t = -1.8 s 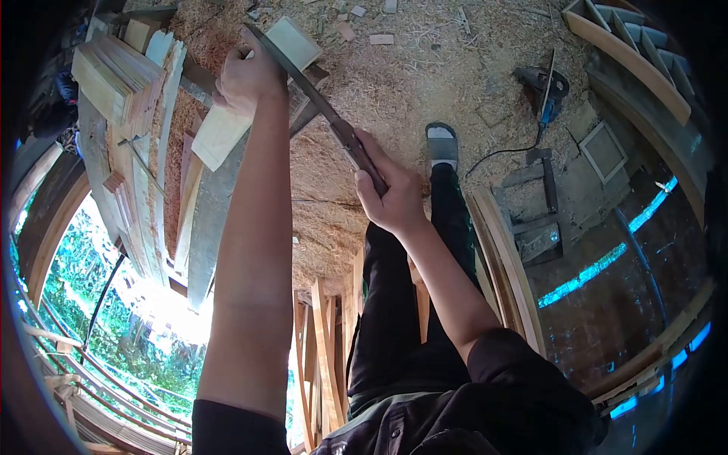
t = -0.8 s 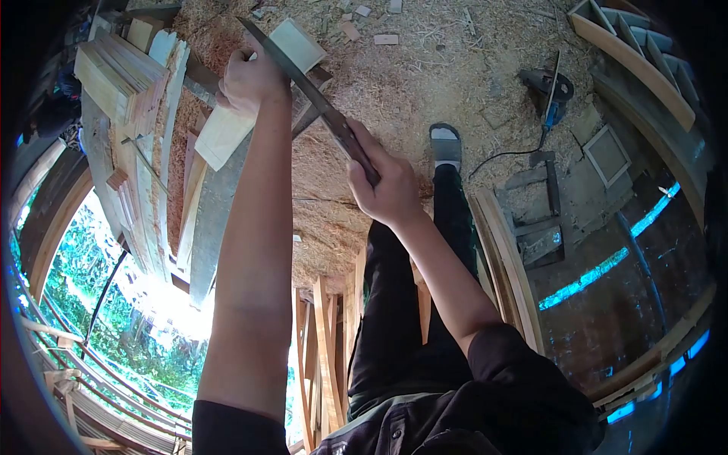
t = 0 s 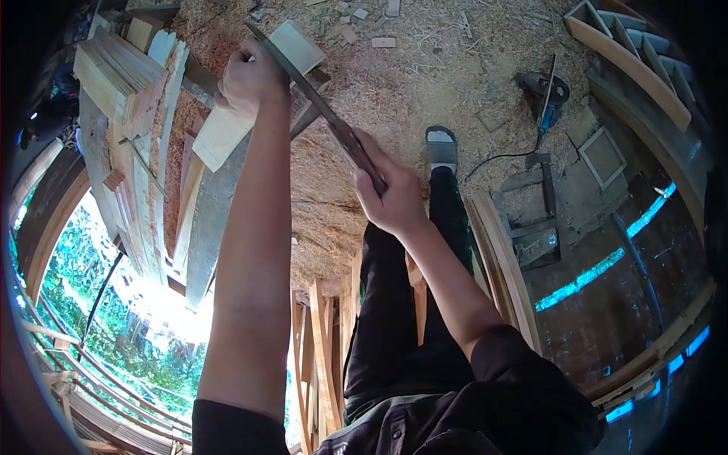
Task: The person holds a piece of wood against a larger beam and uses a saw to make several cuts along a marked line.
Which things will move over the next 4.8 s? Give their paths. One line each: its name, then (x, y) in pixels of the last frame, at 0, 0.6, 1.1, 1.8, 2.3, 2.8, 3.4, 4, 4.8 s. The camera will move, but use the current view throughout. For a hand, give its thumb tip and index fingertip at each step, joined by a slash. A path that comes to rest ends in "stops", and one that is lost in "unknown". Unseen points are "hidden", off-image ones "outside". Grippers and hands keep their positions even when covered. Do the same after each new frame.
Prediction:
hand saw with wooden handle: (323, 107) (319, 105) (324, 109) (315, 101) (319, 105) (323, 113) (321, 74) (297, 71) (284, 79)
right hand: (358, 175)/(361, 131) (354, 171)/(359, 126) (359, 179)/(364, 134) (352, 170)/(356, 126) (352, 172)/(358, 125) (356, 182)/(363, 136) (353, 139)/(357, 101) (327, 131)/(334, 90) (320, 146)/(324, 99)

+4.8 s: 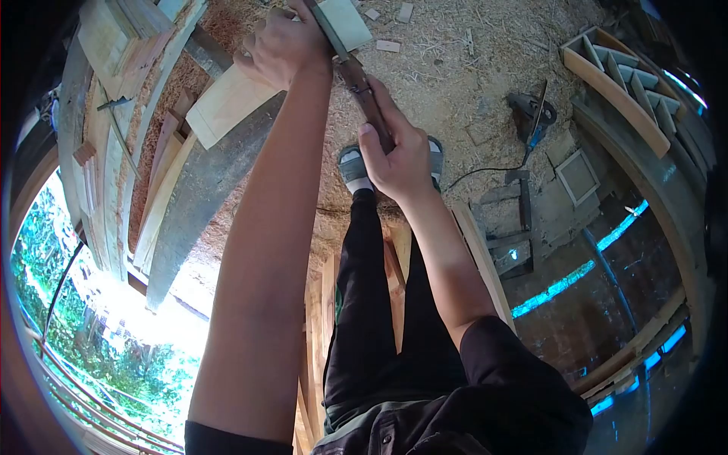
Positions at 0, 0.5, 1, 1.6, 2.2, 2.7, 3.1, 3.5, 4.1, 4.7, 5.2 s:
hand saw with wooden handle: (339, 48) (340, 48) (351, 65) (359, 73) (353, 65) (376, 105) (377, 106) (376, 105) (359, 70) (361, 81) (378, 107)
left hand: (295, 2)/(286, 18) (297, 1)/(289, 20) (295, 2)/(289, 19) (297, 4)/(289, 21) (291, 11)/(291, 19) (284, 12)/(283, 16) stops
right hand: (364, 128)/(376, 79) (364, 132)/(377, 87) (374, 143)/(383, 99) (383, 153)/(395, 107) (376, 146)/(383, 103) (398, 176)/(407, 135) (396, 180)/(407, 137) (397, 179)/(409, 136) (386, 151)/(395, 104) (390, 163)/(400, 118) (403, 185)/(412, 143)

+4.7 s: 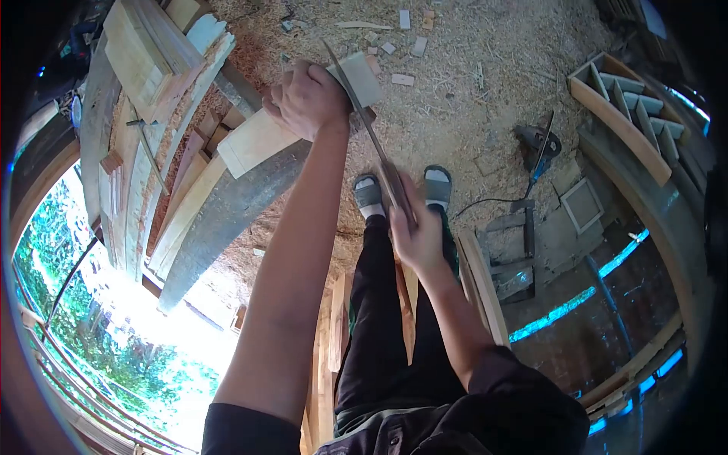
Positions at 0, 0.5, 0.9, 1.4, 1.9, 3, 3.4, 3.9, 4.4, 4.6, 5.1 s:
hand saw with wooden handle: (374, 138) (388, 160) (387, 163) (377, 147) (348, 96) (377, 144) (377, 141) (354, 103) (368, 115) (421, 150) (444, 162)
right hand: (396, 210)/(406, 171) (406, 228)/(415, 193) (403, 226)/(414, 190) (394, 208)/(403, 173) (374, 168)/(386, 132) (397, 214)/(406, 179) (401, 213)/(410, 177) (380, 172)/(385, 137) (387, 178)/(396, 147) (433, 236)/(435, 200) (451, 241)/(460, 206)

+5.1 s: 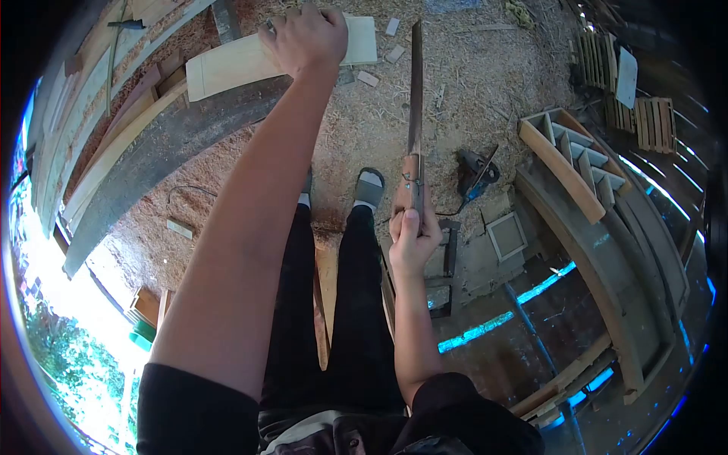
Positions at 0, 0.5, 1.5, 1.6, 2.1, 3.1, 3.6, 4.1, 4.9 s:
hand saw with wooden handle: (415, 131) (489, 173) (501, 152) (493, 138) (452, 89) (356, 62) (361, 45) (360, 42) (359, 56)
left hand: (325, 11)/(310, 18) (333, 34)/(296, 8) (392, 85)/(387, 39) (391, 65)/(370, 19) (359, 24)/outside (341, 3)/outside (323, 6)/(311, 14) outside/(314, 9) (320, 9)/outside
right hand: (409, 208)/(419, 179) (477, 249)/(484, 220) (499, 229)/(500, 198) (493, 220)/(494, 188) (449, 178)/(456, 149) (354, 124)/(376, 94) (359, 110)/(376, 84) (363, 99)/(377, 77) (369, 113)/(384, 90)

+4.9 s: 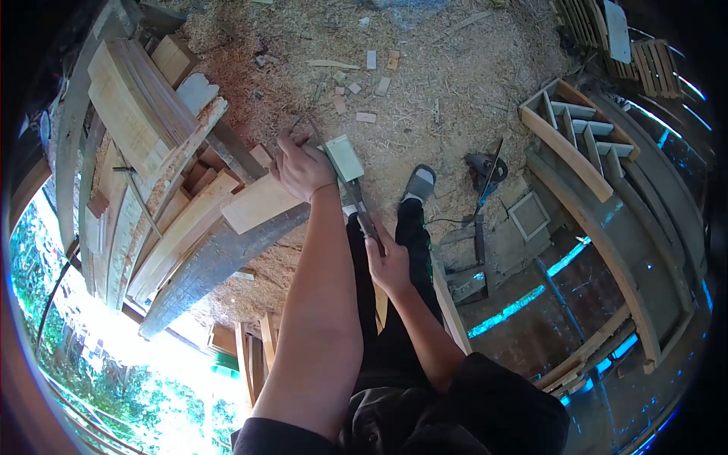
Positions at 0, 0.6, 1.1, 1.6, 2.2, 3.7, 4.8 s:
hand saw with wooden handle: (347, 184) (334, 164) (350, 190) (348, 187) (343, 182) (360, 211) (338, 170)
right hand: (368, 235)/(373, 210) (360, 219)/(367, 195) (365, 235)/(371, 212) (366, 224)/(373, 199) (361, 227)/(368, 200) (376, 255)/(384, 232) (356, 221)/(363, 196)

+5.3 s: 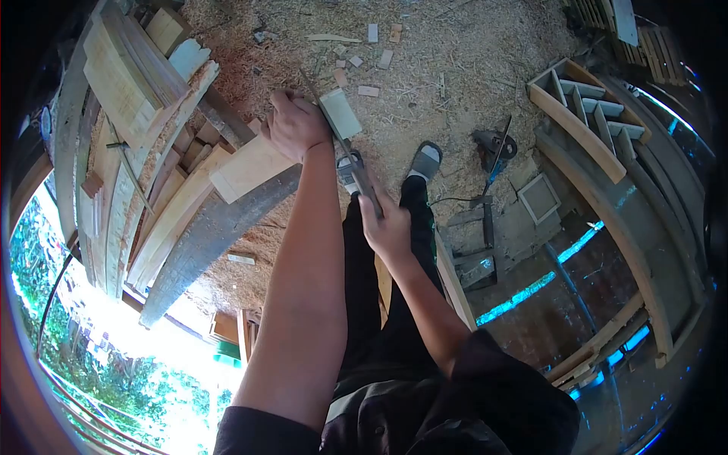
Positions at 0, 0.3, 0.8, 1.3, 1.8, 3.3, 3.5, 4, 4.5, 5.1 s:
hand saw with wooden handle: (345, 148) (335, 132) (335, 133) (350, 160) (362, 178) (330, 119) (361, 174) (341, 139) (332, 125) (360, 176)
right hand: (362, 198)/(371, 172) (359, 189)/(368, 161) (354, 187)/(363, 161) (367, 209)/(376, 182) (377, 221)/(385, 199) (353, 176)/(359, 149) (381, 221)/(387, 197) (363, 193)/(371, 167) (354, 185)/(359, 158) (376, 220)/(386, 194)

